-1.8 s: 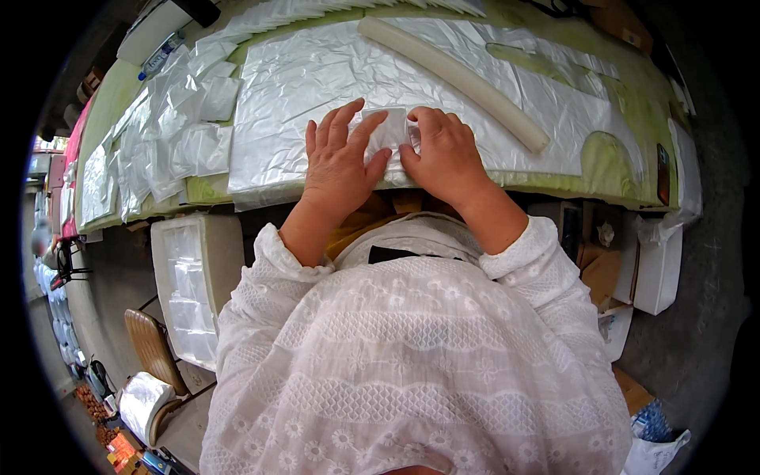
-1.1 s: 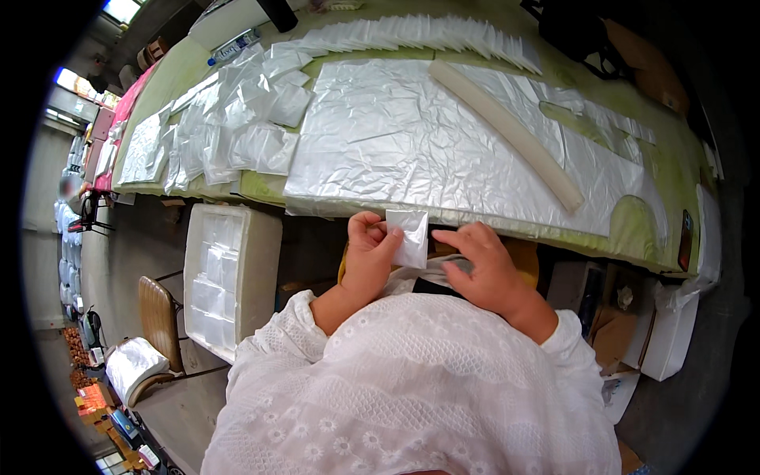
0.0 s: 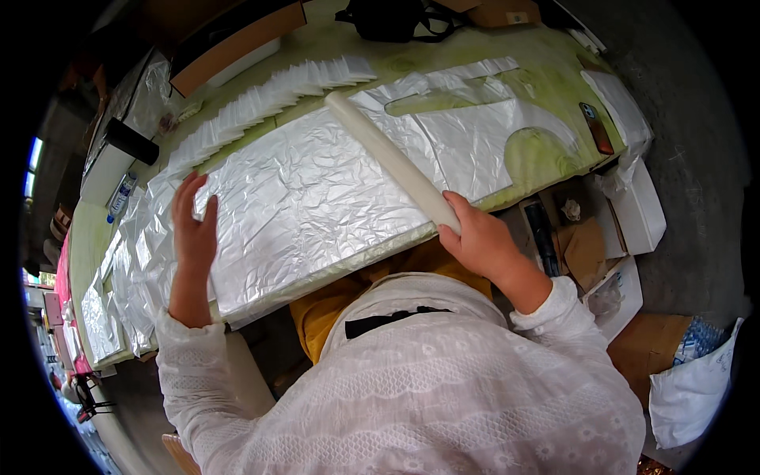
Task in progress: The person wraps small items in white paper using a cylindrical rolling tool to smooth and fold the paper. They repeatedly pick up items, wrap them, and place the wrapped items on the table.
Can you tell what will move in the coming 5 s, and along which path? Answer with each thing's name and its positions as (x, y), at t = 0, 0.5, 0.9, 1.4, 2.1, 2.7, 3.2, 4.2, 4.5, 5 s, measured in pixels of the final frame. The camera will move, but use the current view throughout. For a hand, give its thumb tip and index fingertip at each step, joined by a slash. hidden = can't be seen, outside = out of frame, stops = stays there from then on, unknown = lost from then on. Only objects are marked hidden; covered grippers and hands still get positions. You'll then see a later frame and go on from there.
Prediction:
cream cylindrical rolling tube: (398, 165) (404, 163) (389, 174) (389, 174) (389, 174) (389, 174) (376, 173) (376, 178) (342, 201) (317, 210)
thin white plastic bag: (350, 188) (350, 188) (328, 173) (324, 176) (331, 177) (345, 186) (343, 172) (347, 173) (354, 180) (353, 186)
left hand: (210, 201)/(203, 179) (476, 183)/(483, 158) (468, 175)/(464, 173) (464, 167)/(460, 168) (435, 120)/(415, 111) (308, 186)/(304, 164) (365, 202)/(358, 167) (370, 175)/(370, 155) (363, 215)/(362, 201) (334, 245)/(338, 225)
right hand: (441, 227)/(449, 191) (466, 228)/(465, 199) (490, 232)/(486, 218) (489, 202)/(486, 190) (462, 156)/(447, 126) (514, 122)/(518, 103) (405, 258)/(389, 240) (391, 274)/(381, 256) (384, 201)/(373, 183) (381, 108)/(386, 80)

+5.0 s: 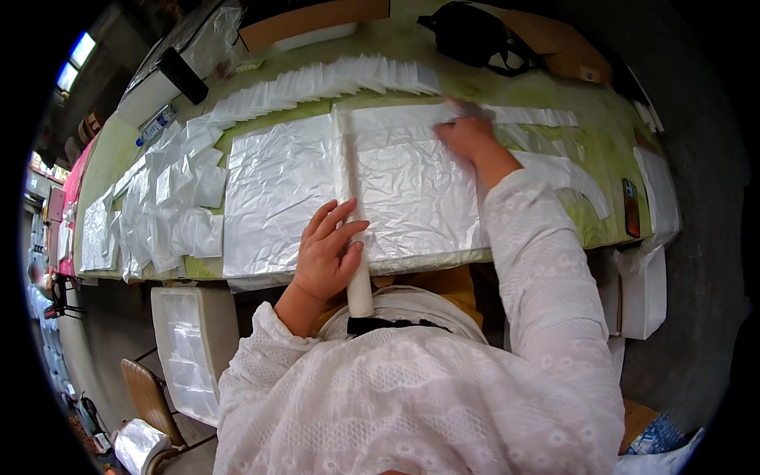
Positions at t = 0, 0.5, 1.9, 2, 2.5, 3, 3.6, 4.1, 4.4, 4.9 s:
cream cylindrical rolling tube: (348, 204) (349, 207) (269, 217) (271, 216) (312, 211) (315, 211) (311, 209) (265, 219) (238, 221) (305, 206)
thin white plastic bag: (386, 188) (387, 188) (334, 194) (332, 193) (326, 197) (334, 197) (337, 191) (263, 209) (236, 206) (295, 182)
left hand: (353, 243)/(364, 226) (357, 244)/(363, 226) (226, 225)/(222, 202) (219, 226)/(217, 205) (244, 273)/(224, 265) (253, 243)/(249, 240) (292, 180)/(281, 158) (256, 222)/(256, 197) (251, 227)/(220, 194) (295, 189)/(279, 157)
right hand: (439, 124)/(451, 99) (425, 180)/(427, 152) (334, 311)/(324, 309) (337, 309)/(325, 307) (314, 270)/(304, 252) (319, 269)/(313, 254) (306, 273)/(299, 256) (341, 301)/(332, 298) (350, 305)/(341, 303) (337, 302)/(335, 256)

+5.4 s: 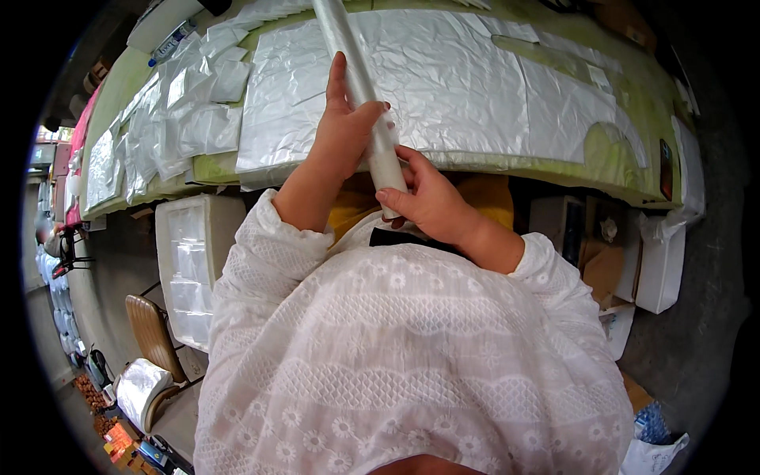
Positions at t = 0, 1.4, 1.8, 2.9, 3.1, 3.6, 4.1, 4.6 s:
cream cylindrical rolling tube: (363, 101) (415, 104) (453, 69) stops
thin white plastic bag: (355, 77) (366, 101) (368, 116) (366, 109) (365, 111) (378, 127) (376, 127) (372, 114)
left hand: (379, 108)/(340, 59) (373, 121)/(377, 105) (374, 184)/(385, 174) (366, 152)/(351, 121) (365, 155)/(348, 116) (390, 185)/(385, 122) (366, 164)/(373, 137) (356, 136)/(345, 130)
right hand: (379, 193)/(389, 151) (475, 143)/(471, 105) (446, 123)/(429, 83) (378, 114)/(393, 122) (376, 117)/(391, 124) (397, 157)/(402, 134) (410, 152)/(397, 138) (392, 120)/(403, 124)

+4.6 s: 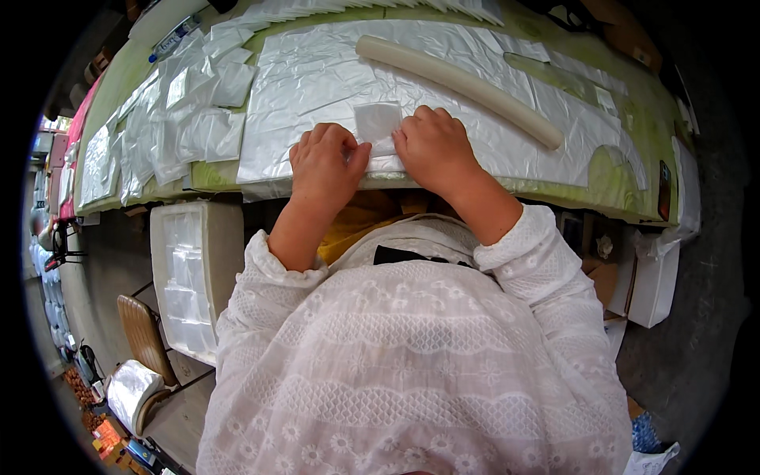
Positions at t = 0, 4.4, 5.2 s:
cream cylindrical rolling tube: (465, 85) (460, 89) (512, 119)
right hand: (399, 136)/(410, 140) (515, 137)/(509, 102) (509, 184)/(525, 144)

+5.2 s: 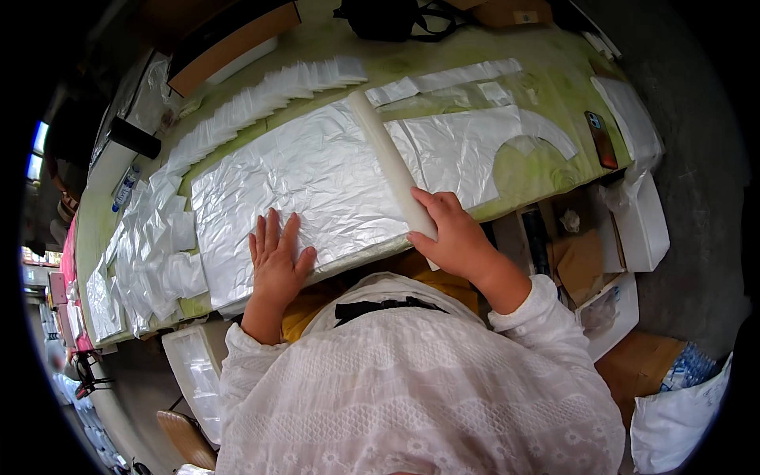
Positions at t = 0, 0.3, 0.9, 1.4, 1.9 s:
left hand: (310, 251)/(291, 217) (392, 223)/(394, 183) (455, 180)/(450, 174) (463, 177)/(453, 170) (463, 174)/(456, 172)
right hand: (415, 233)/(418, 188) (442, 229)/(439, 213) (495, 219)/(493, 209) (489, 224)/(487, 213) (491, 220)/(491, 207)

